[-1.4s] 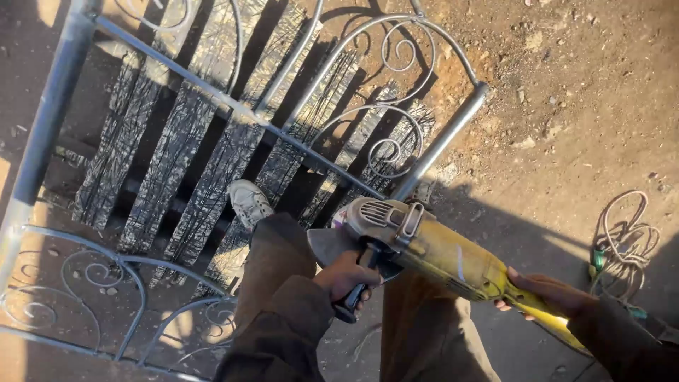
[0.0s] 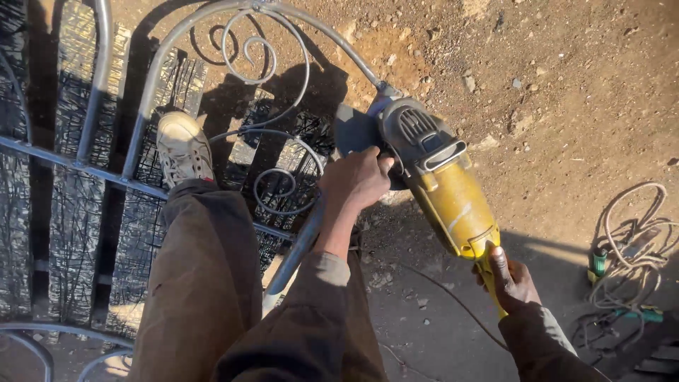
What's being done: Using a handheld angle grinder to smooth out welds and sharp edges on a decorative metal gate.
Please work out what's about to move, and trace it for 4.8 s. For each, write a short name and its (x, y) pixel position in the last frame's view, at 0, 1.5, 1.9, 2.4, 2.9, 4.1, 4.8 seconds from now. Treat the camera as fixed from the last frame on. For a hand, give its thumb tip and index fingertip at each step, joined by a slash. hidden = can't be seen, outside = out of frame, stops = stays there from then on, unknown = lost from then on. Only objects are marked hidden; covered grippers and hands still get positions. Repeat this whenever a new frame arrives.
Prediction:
yellow angle grinder: (443, 189) (433, 181) (427, 193) (426, 190) (422, 198) (441, 198) (509, 121)
left hand: (387, 159)/(374, 173) (383, 152)/(367, 152) (392, 153)/(375, 147) (410, 157)/(387, 149) (419, 163)/(398, 157) (398, 177)/(374, 171) (446, 97)/(408, 117)
right hand: (495, 246)/(475, 277) (470, 233)/(446, 267) (439, 244)/(414, 254) (434, 246)/(410, 242) (441, 246)/(409, 243) (486, 244)/(470, 276) (629, 128)/(605, 194)

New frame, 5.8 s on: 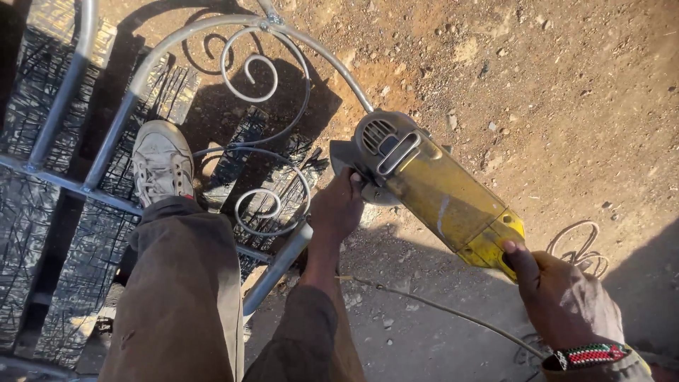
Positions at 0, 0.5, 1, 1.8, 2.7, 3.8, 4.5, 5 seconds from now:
yellow angle grinder: (435, 191) (464, 182) (483, 86) (479, 105) (425, 198) (327, 155) (312, 168) (317, 166)
left hand: (354, 177)/(354, 184) (379, 175)/(374, 182) (410, 150)/(398, 142) (393, 158)/(380, 159) (368, 213)/(349, 215) (323, 65)/(315, 65) (318, 99)/(304, 109) (306, 86)/(304, 86)
right hand: (506, 241)/(508, 276) (564, 213)/(565, 256) unknown

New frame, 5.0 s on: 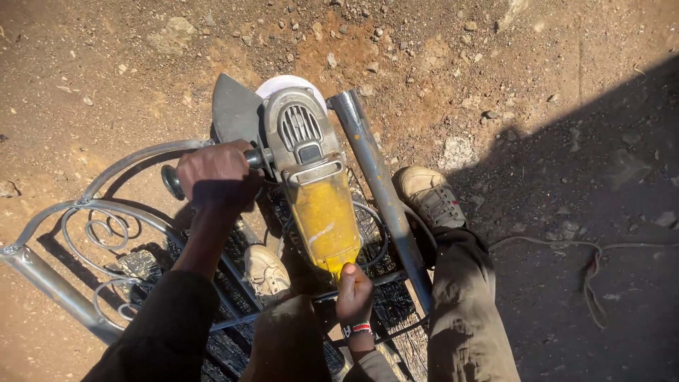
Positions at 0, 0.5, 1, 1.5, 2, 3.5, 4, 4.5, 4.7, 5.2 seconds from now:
yellow angle grinder: (318, 197) (318, 197) (328, 195) (328, 208) (339, 214) (296, 144) (398, 155) (463, 169) (472, 166) (478, 209)
left hand: (239, 169)/(245, 166) (253, 182)/(233, 180) (261, 166)/(241, 186) (252, 161)/(259, 186) (296, 158)/(287, 181) (228, 141)/(184, 141) (309, 163)/(304, 170) (397, 183)/(372, 192) (408, 154)/(385, 156) (422, 208)/(394, 222)
right hand: (351, 267)/(342, 283) (350, 264)/(343, 280) (360, 266)/(354, 282) (359, 270)/(340, 281) (367, 271)/(341, 267) (381, 202)/(378, 249) (500, 230)/(522, 254) (576, 203)/(565, 226) (551, 206)/(524, 247) (558, 243)/(559, 279)

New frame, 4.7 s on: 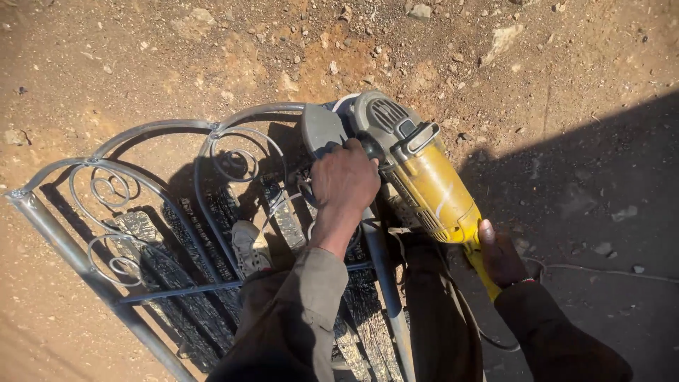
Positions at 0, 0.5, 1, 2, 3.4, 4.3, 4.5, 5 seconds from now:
yellow angle grinder: (424, 180) (428, 216) (336, 161) (313, 148) (287, 166) (299, 157) (301, 155) (282, 162)
left hand: (373, 163)/(356, 161) (379, 208)/(356, 216) (282, 186)/(286, 203) (296, 179)/(295, 180) (257, 203)/(255, 200) (289, 194)/(288, 194) (280, 191)/(279, 191) (260, 201)/(260, 202)
right hand: (480, 221)/(459, 252) (489, 254)/(487, 283) (420, 170)/(455, 210) (347, 152)/(381, 160) (342, 157)/(364, 156) (337, 154)/(364, 155) (346, 147)/(369, 146) (327, 150)/(347, 142)

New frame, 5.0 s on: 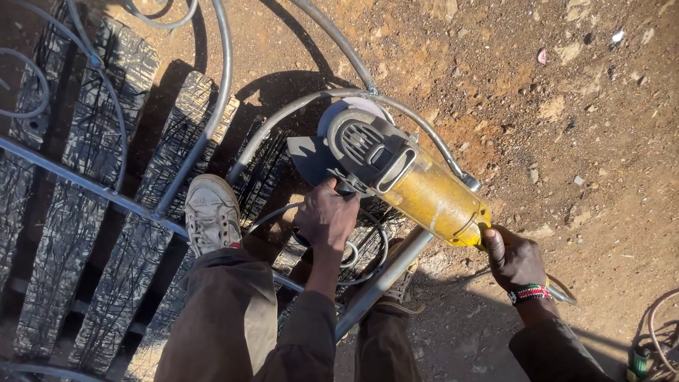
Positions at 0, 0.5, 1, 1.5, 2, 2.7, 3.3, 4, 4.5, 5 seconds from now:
yellow angle grinder: (416, 188) (425, 185) (427, 188) (423, 188) (431, 185) (495, 185) (477, 145) (519, 113) (544, 88) (535, 59)
left hand: (352, 194)/(343, 191) (360, 197)/(349, 195) (365, 194)/(352, 189) (364, 201)/(355, 199) (365, 190)/(357, 191) (426, 177)/(409, 184) (417, 152)/(416, 166) (449, 131)/(434, 130) (484, 102)/(471, 106) (482, 78)/(462, 88)
right hand: (487, 228)/(482, 227) (499, 230)/(495, 229) (498, 231)/(492, 231) (494, 232)/(488, 230) (498, 233)/(494, 230) (586, 237)/(558, 279) (582, 188)/(549, 242) (627, 140)/(610, 201) (609, 76)/(600, 135) (622, 38)/(622, 108)

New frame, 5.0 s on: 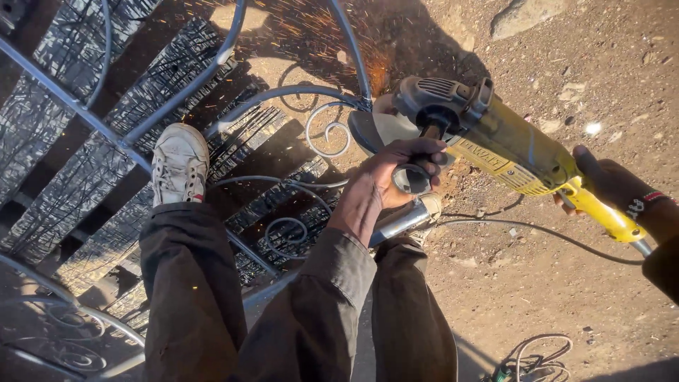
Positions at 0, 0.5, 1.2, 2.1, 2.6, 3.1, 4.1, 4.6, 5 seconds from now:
yellow angle grinder: (504, 143) (470, 170) (492, 161) (505, 161) (440, 186) (377, 181) (388, 192) (384, 202) (405, 193)
left hand: (446, 152)/(429, 152) (438, 156)/(431, 158) (441, 161)/(430, 163) (443, 175)/(435, 176) (360, 218)/(351, 208) (316, 180)/(303, 163) (338, 192)/(321, 171) (335, 201)/(318, 183) (354, 158)/(323, 155)
right hand: (581, 150)/(559, 204) (529, 193)/(492, 220) (568, 176)/(546, 215) (594, 158)/(571, 212) (510, 232)/(497, 257) (419, 249)/(401, 256) (428, 256)/(419, 254) (422, 262)/(410, 261) (445, 248)/(425, 268)

